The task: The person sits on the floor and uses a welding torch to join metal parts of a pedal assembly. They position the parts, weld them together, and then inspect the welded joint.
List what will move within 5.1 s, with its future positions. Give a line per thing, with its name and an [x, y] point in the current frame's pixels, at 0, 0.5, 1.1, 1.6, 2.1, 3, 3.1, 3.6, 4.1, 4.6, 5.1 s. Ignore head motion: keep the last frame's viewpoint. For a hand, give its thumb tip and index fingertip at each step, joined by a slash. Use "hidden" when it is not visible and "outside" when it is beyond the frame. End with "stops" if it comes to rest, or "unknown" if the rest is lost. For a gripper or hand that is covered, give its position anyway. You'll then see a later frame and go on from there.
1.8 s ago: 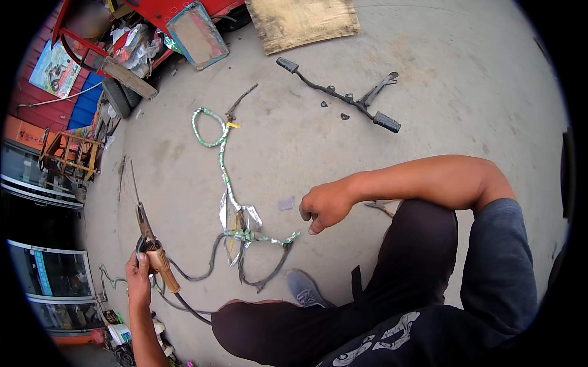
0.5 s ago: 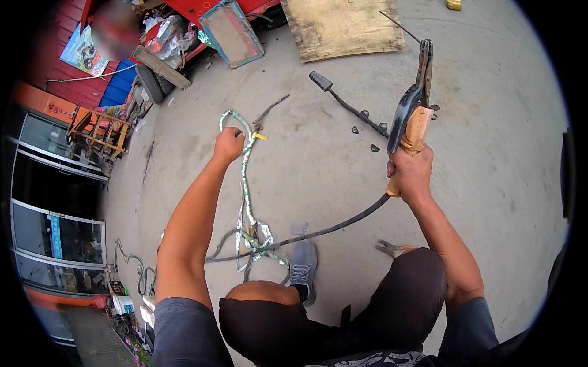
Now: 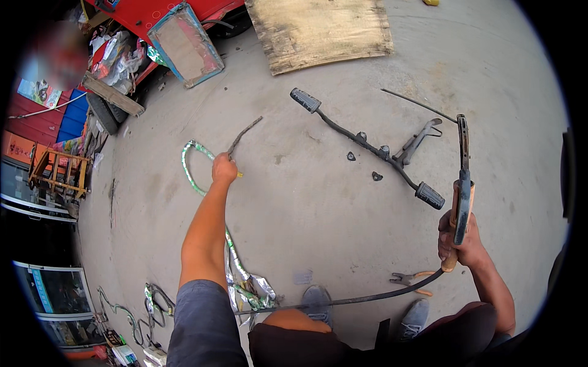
welding electrode holder with orange handle: [463, 204] [478, 226] [461, 246] [430, 207] [412, 183] [388, 169] [389, 169] [383, 167] stops
green-wrapped ground cable with metal rod tip: [233, 145] [247, 142] [289, 159] [308, 148] [307, 150] [311, 156] [312, 156] [315, 157] stops
left hand: [234, 161]/[229, 157] [244, 159]/[237, 157] [274, 170]/[274, 167] [297, 165]/[296, 162] [299, 167]/[297, 164] [307, 173]/[299, 165] [308, 173]/[300, 165] [311, 176]/[305, 170] [314, 179]/[309, 174] stops
right hand: [443, 239]/[446, 229] [459, 262]/[461, 249] [441, 282]/[447, 275] [418, 243]/[426, 239] [408, 211]/[411, 209] [378, 186]/[396, 193] [378, 186]/[396, 192] [371, 184]/[394, 190] [370, 186]/[393, 191] [367, 188]/[395, 189] [369, 190]/[393, 195]

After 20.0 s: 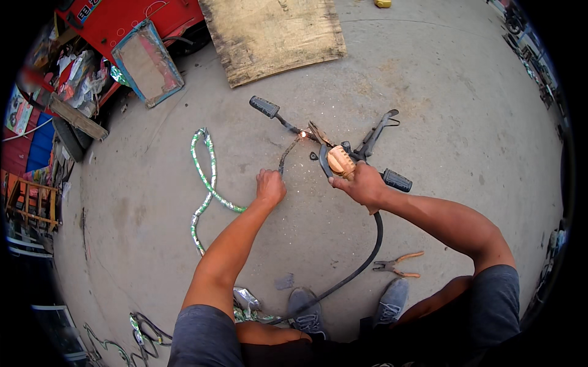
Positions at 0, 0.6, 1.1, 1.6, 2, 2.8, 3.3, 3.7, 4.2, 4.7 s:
welding electrode holder with orange handle: [340, 161] [341, 164] [342, 164] [344, 163] [349, 163] [364, 165] [370, 165] [384, 167] [404, 171] [441, 178]
right hand: [332, 183]/[357, 178] [333, 184]/[358, 180] [333, 185]/[359, 180] [334, 184]/[360, 180] [340, 184]/[364, 181] [352, 184]/[374, 187] [357, 182]/[378, 189] [372, 181]/[385, 188] [396, 179]/[401, 191] [429, 191]/[429, 191]

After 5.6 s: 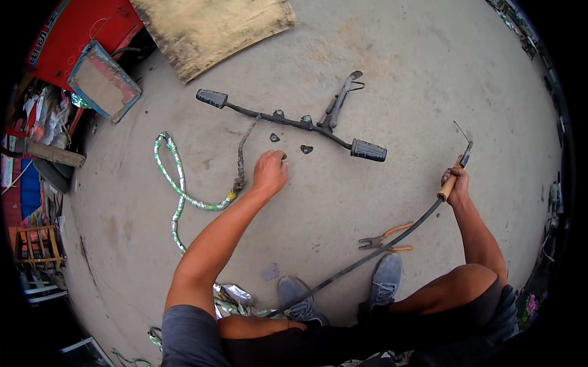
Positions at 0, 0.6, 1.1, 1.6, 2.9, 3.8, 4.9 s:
welding electrode holder with orange handle: [455, 174] [452, 178] [452, 179] [453, 181] [466, 194] stops
small dark metal bracket: [306, 149] [307, 149] [306, 150] [307, 152] [348, 184] [358, 190] [355, 224]
left hand: [286, 165]/[283, 159] [301, 155]/[300, 143] [300, 156]/[297, 149] [303, 157]/[300, 153] [326, 193]/[332, 187] [331, 186]/[340, 171] [348, 208]/[340, 209]
right hand: [452, 168]/[452, 169] [444, 183]/[448, 184] [444, 185]/[448, 187] [445, 194]/[450, 197] [355, 183]/[353, 189] [367, 181]/[370, 196] [361, 207]/[363, 217]

